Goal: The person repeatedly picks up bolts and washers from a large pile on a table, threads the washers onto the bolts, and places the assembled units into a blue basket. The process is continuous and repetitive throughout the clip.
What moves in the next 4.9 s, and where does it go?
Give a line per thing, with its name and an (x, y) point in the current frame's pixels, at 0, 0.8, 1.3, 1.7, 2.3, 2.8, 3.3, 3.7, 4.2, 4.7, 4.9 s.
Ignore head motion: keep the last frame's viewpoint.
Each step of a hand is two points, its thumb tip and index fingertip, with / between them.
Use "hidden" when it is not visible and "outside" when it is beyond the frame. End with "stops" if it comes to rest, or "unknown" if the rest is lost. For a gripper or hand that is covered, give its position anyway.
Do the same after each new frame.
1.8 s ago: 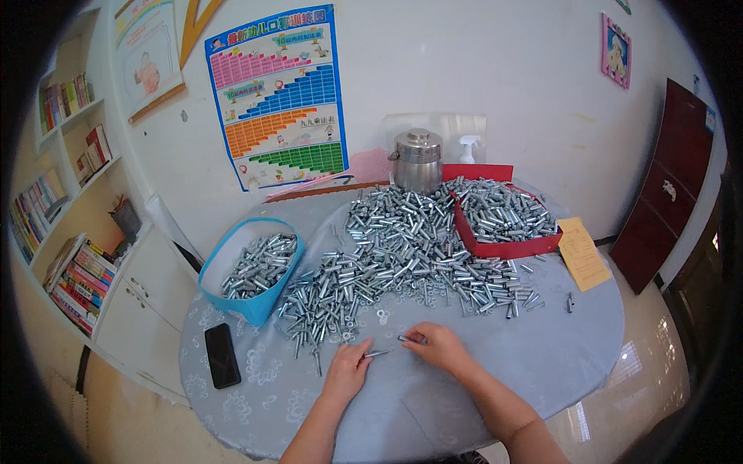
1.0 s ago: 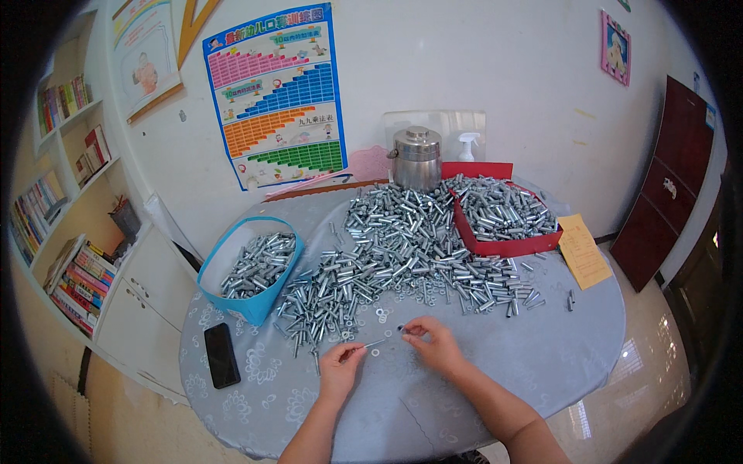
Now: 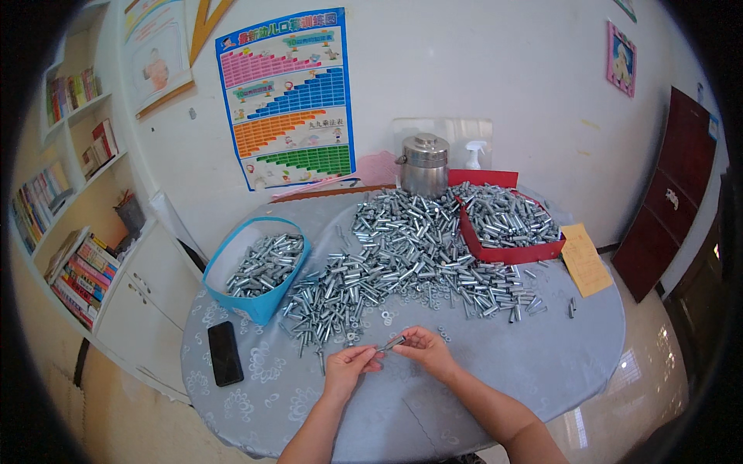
silver threaded bolt: (381, 349) (329, 339) (367, 349) (369, 349) (368, 341) (365, 340) (368, 341) (367, 339) (366, 338) (372, 342) (376, 346)
silver metal sleeve: (394, 342) (332, 336) (372, 347) (373, 346) (370, 340) (366, 338) (370, 339) (368, 338) (367, 336) (374, 340) (378, 344)
flat silver washer: (381, 355) (381, 355) (382, 342) (383, 339) hidden hidden hidden hidden hidden hidden hidden
small hex nut: hidden hidden hidden hidden hidden hidden hidden hidden (390, 313) (384, 333) (391, 339)
left hand: (371, 351)/(376, 347) (327, 336)/(331, 331) (360, 351)/(365, 349) (361, 351)/(366, 351) (356, 346)/(363, 345) (354, 344)/(362, 343) (357, 344)/(365, 344) (355, 343)/(364, 344) (355, 342)/(362, 343) (360, 345)/(368, 347) (366, 347)/(372, 347)
right hand: (398, 348)/(400, 337) (384, 357)/(386, 350) (385, 341)/(386, 338) (386, 341)/(385, 337) (394, 320)/(392, 314) (396, 309)/(399, 305) (381, 326)/(379, 328) (392, 310)/(395, 306) (391, 317)/(390, 310) (387, 338)/(385, 329) (392, 340)/(393, 338)

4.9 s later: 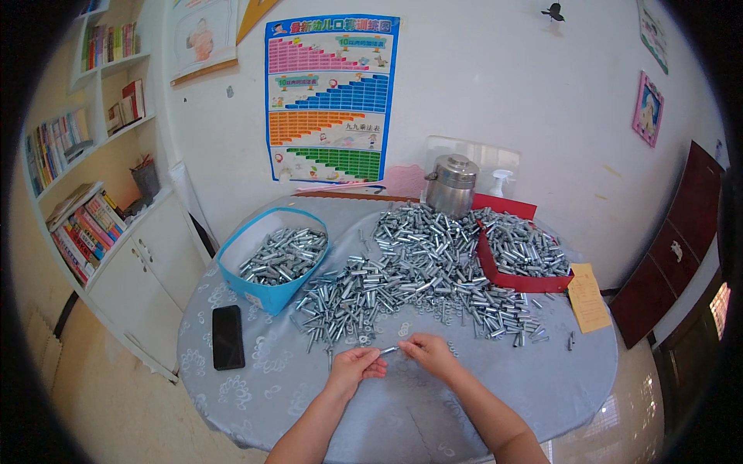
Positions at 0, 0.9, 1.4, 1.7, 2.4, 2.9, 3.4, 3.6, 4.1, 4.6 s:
right hand: (402, 348)/(403, 347) (401, 355)/(405, 359) (402, 354)/(404, 351) (403, 356)/(406, 355) (404, 352)/(406, 355) (403, 354)/(406, 353) (409, 347)/(410, 365) (403, 353)/(404, 361) (409, 352)/(411, 343) (404, 357)/(402, 345)

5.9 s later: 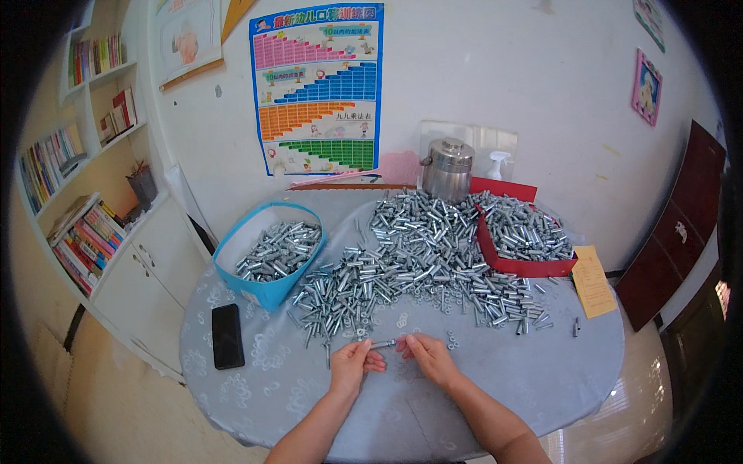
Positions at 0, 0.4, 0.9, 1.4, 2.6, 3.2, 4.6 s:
silver threaded bolt: (382, 345) (376, 342) hidden hidden (324, 335) (374, 348) (393, 358)
silver metal sleeve: hidden hidden hidden hidden (527, 316) (483, 324) (403, 359)
left hand: (367, 341)/(375, 348) (362, 339)/(369, 343) (290, 289)/(290, 282) (317, 316)/(308, 316) (332, 335)/(326, 336) (380, 346)/(382, 346) (389, 356)/(391, 365)
right hand: (409, 339)/(399, 346) (405, 340)/(394, 346) (411, 333)/(400, 340) (412, 333)/(403, 336) (521, 322)/(527, 317) (475, 328)/(479, 320) (408, 357)/(408, 348)

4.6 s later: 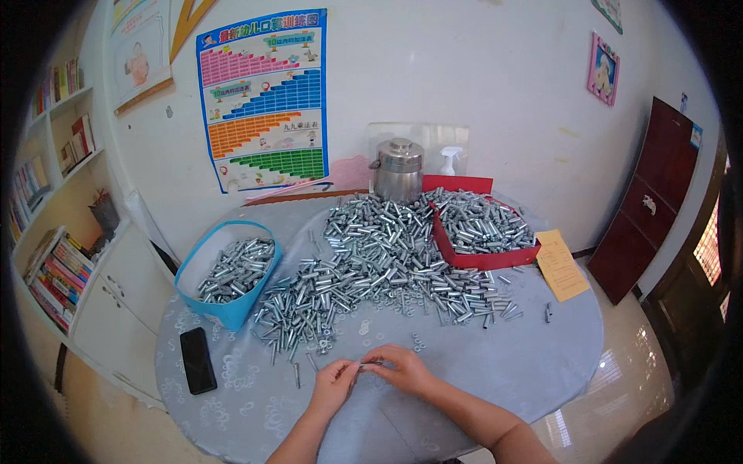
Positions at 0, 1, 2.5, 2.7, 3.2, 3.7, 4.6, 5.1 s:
silver metal sleeve: (369, 367) (363, 360) (355, 358) (356, 359) (356, 356) stops
left hand: (355, 365)/(359, 374) (352, 362)/(358, 369) (343, 359)/(352, 368) stops
right hand: (373, 364)/(372, 355) (425, 319)/(424, 309) (380, 350)/(380, 342) (376, 352)/(375, 344) (374, 346)/(374, 336) (388, 317)/(391, 300) (379, 344)/(376, 326) (416, 337)/(416, 331)

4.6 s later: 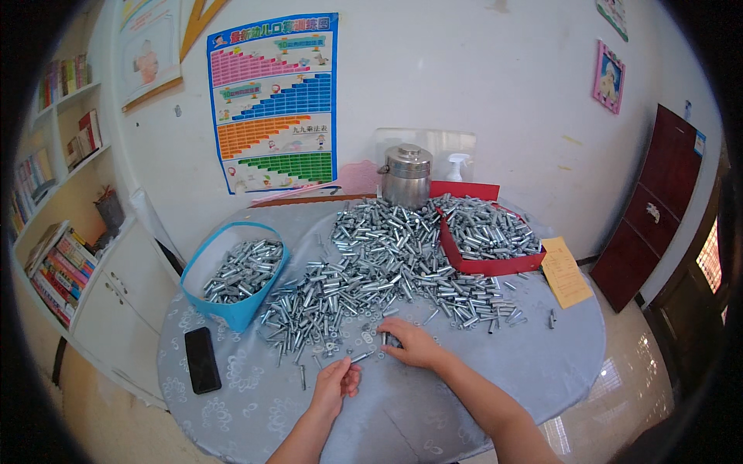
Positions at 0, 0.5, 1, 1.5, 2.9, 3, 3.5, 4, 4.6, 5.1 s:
right hand: (386, 347)/(383, 329) (423, 341)/(423, 335) (420, 330)/(421, 319) (414, 348)/(413, 337) (392, 360)/(389, 351) (396, 360)/(393, 350) (392, 362)/(390, 355) (388, 359)/(384, 355) (392, 367)/(391, 357) (393, 364)/(390, 355)

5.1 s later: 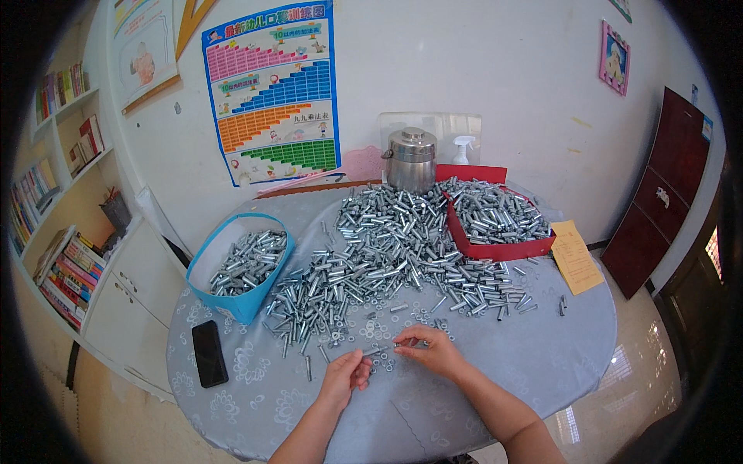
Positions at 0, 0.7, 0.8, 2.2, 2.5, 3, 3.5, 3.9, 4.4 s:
silver threaded bolt: (373, 351) (381, 357) (382, 356) (369, 349) (369, 348) (344, 337) (267, 297) hidden hidden
silver metal sleeve: (371, 351) (381, 357) (382, 356) (368, 349) (368, 348) (344, 337) (267, 297) hidden hidden
small hex nut: (397, 346) (394, 355) (394, 354) (381, 347) (379, 346) (351, 331) (269, 290) hidden hidden
left hand: (358, 352)/(368, 364) (365, 356)/(374, 366) (367, 357)/(376, 367) (355, 350)/(365, 362) (354, 349)/(364, 361) (333, 343)/(344, 347) (265, 306)/(270, 307) (304, 298)/(301, 289) (400, 311)/(400, 305)
right hand: (399, 353)/(397, 344) (391, 362)/(392, 352) (390, 359)/(391, 347) (395, 350)/(387, 348) (392, 352)/(383, 345) (436, 324)/(441, 323) (439, 336)/(450, 335) (438, 337)/(447, 334) (442, 315)/(447, 311)

